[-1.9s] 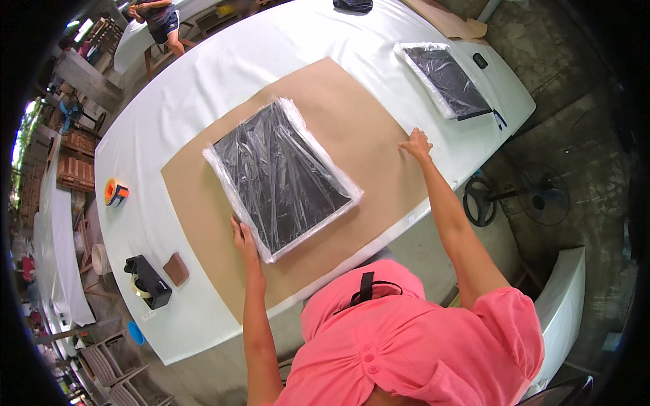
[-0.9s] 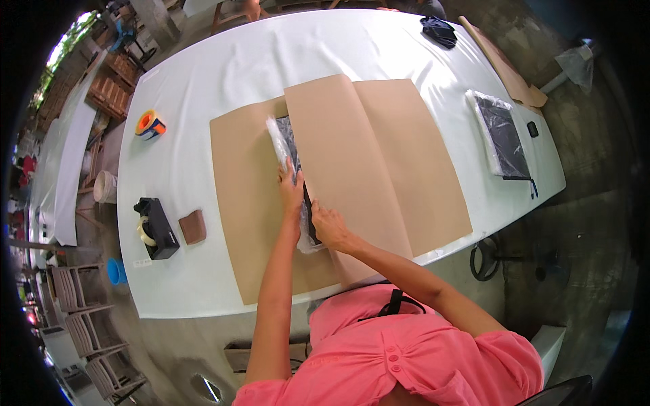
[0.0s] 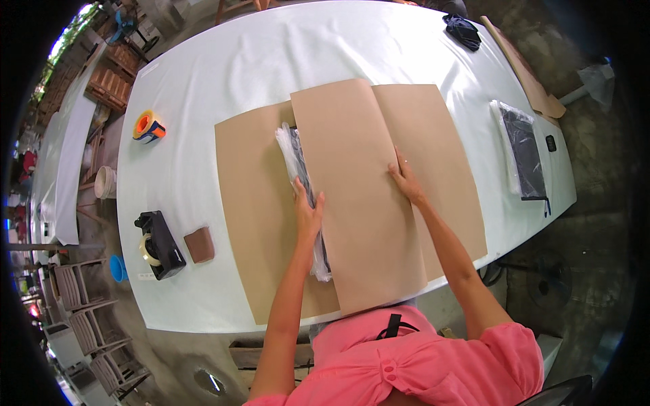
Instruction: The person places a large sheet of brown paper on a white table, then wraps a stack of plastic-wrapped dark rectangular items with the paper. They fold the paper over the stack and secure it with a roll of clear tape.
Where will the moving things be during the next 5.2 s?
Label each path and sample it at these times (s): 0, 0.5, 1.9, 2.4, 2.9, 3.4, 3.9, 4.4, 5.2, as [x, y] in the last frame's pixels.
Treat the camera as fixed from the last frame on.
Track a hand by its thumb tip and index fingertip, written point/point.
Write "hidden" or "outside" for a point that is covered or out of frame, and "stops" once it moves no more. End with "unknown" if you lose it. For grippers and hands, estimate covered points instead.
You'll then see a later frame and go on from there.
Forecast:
large brown wrapping paper sheet: [333, 198] [327, 195] [338, 185] [339, 179] [332, 190] [322, 198] [322, 203] [315, 213] [315, 205]
left hand: [323, 193]/[297, 178] [320, 199]/[297, 183] [316, 192]/[285, 182] [315, 190]/[285, 182] [317, 191]/[290, 178] [323, 189]/[296, 174] [238, 284]/[217, 278] [257, 310]/[234, 303] [272, 304]/[247, 304]
right hand: [392, 163]/[397, 147] [378, 172]/[390, 148] [403, 221]/[408, 200] [380, 136]/[380, 124] [387, 138]/[388, 124] [335, 197]/[335, 167] [339, 187]/[335, 164] [340, 182]/[335, 160] [335, 181]/[332, 158]

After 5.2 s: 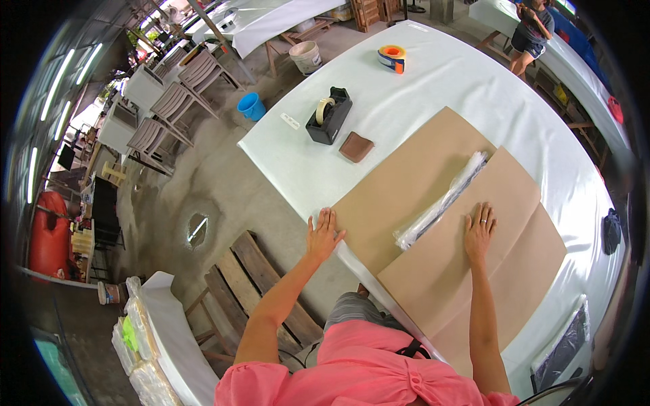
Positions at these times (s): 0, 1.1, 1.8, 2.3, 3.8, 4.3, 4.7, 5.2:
large brown wrapping paper sheet: [447, 213] [447, 215] [440, 222] [446, 217] [458, 236] [469, 235] [470, 227] [477, 222]
left hand: [344, 232]/[332, 211] [331, 213]/[319, 198] [339, 207]/[343, 204] [351, 206]/[342, 201] [370, 276]/[375, 255] [410, 218]/[413, 197] [465, 183]/[465, 168] [465, 186]/[465, 172]
right hand: [469, 217]/[483, 203] [469, 215]/[482, 202] [472, 213]/[484, 201] [473, 213]/[485, 200] [483, 221]/[479, 223] [484, 226]/[481, 230] [477, 238]/[476, 238] [469, 260]/[468, 241]

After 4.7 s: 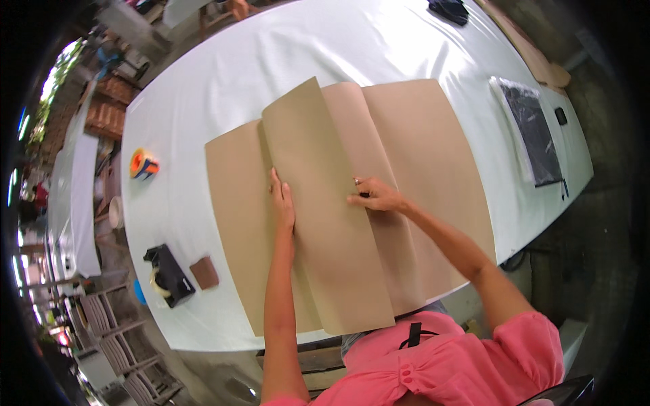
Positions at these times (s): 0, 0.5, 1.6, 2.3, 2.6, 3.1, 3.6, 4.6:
large brown wrapping paper sheet: [335, 203] [335, 192] [335, 188] [340, 196] [342, 200] [344, 193] [338, 198] [331, 195]
left hand: [287, 181]/[273, 168] [289, 184]/[277, 171] [308, 185]/[299, 163] [339, 168]/[322, 145] [331, 168]/[315, 145] [333, 170]/[320, 147] [334, 168]/[315, 147] [299, 210]/[277, 197]
right hand: [351, 206]/[352, 200] [369, 227]/[349, 214] [361, 234]/[338, 221] [361, 230]/[342, 220] [377, 243]/[369, 216] [378, 148]/[384, 129] [344, 190]/[345, 167] [370, 177]/[380, 148]

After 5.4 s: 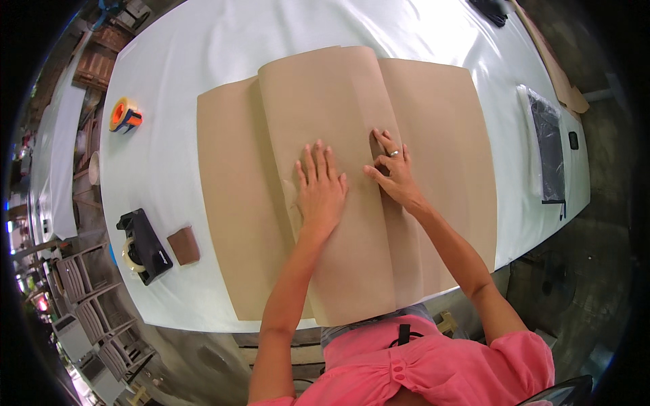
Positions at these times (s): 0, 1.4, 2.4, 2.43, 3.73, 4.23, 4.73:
large brown wrapping paper sheet: [343, 183] [344, 174] [349, 177] [350, 177] [346, 187] [353, 176] [342, 130]
left hand: [340, 175]/[324, 149] [293, 154]/[272, 133] [318, 160]/[310, 134] [324, 157]/[316, 132] [356, 144]/[337, 113] [376, 152]/[365, 117] [376, 156]/[363, 117]
right hand: [369, 168]/[375, 173] [385, 160]/[385, 163] [363, 195]/[349, 170] [362, 197]/[349, 172] [363, 221]/[363, 202] [360, 179]/[360, 177] [133, 132]/[120, 118]

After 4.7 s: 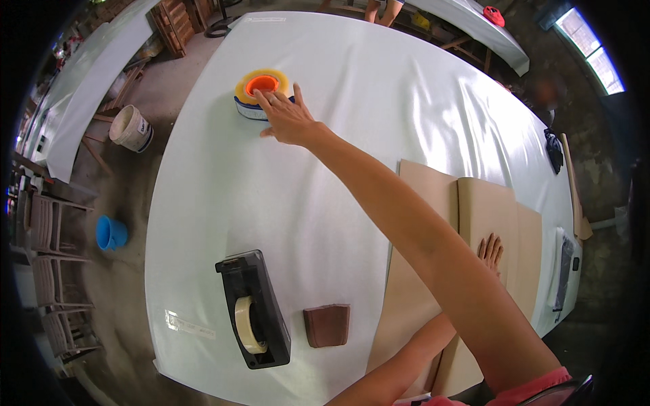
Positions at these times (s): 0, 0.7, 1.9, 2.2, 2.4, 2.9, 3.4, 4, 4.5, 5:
large brown wrapping paper sheet: [485, 249] [470, 289] [471, 293] [474, 293] [475, 289] [473, 288] [500, 286] stops
orange and blue tape dispenser with clear tape roll: [263, 94] [500, 236] [519, 312] [521, 315] [521, 317] [524, 302] [504, 319] [504, 322] [499, 329] [499, 329]
left hand: [499, 273]/[503, 245] [490, 262]/[496, 237] [480, 264]/[490, 237] [483, 265]/[492, 238] [484, 265]/[492, 237] [485, 266]/[492, 237] [515, 282]/[506, 263] [527, 307]/[519, 302] [522, 321]/[521, 304] [521, 315]/[519, 298]
right hand: [266, 128]/[260, 95] [498, 269]/[501, 258] [522, 315]/[519, 310] [529, 314]/[523, 312] [533, 312]/[523, 308] [520, 314]/[514, 302] [493, 338]/[494, 317] [493, 342]/[495, 317] [487, 349]/[492, 321] [484, 351]/[494, 324]

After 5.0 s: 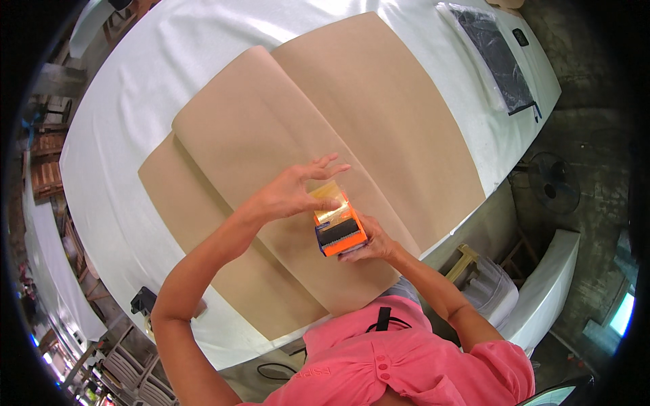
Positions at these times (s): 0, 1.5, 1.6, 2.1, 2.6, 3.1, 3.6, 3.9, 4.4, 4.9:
orange and blue tape dispenser with clear tape roll: [339, 228] [344, 224] [341, 223] [341, 224] [341, 222] [339, 214] [336, 201] [335, 194] stops
left hand: [338, 205]/[346, 169] [359, 179]/[357, 171] [343, 167]/[346, 163] [336, 192]/[351, 157] [324, 194]/[348, 147] [317, 171]/[336, 118] [280, 121]/[317, 87] [240, 53]/[261, 12] [258, 92]/[268, 68] [266, 100]/[268, 73]
right hand: [340, 262]/[331, 222] [344, 257]/[333, 215] [343, 258]/[332, 215] [343, 259]/[331, 217] [343, 256]/[332, 216] [340, 249]/[331, 214] [337, 237]/[330, 202] [335, 223]/[331, 196] [337, 198]/[346, 199] [322, 180]/[333, 198]

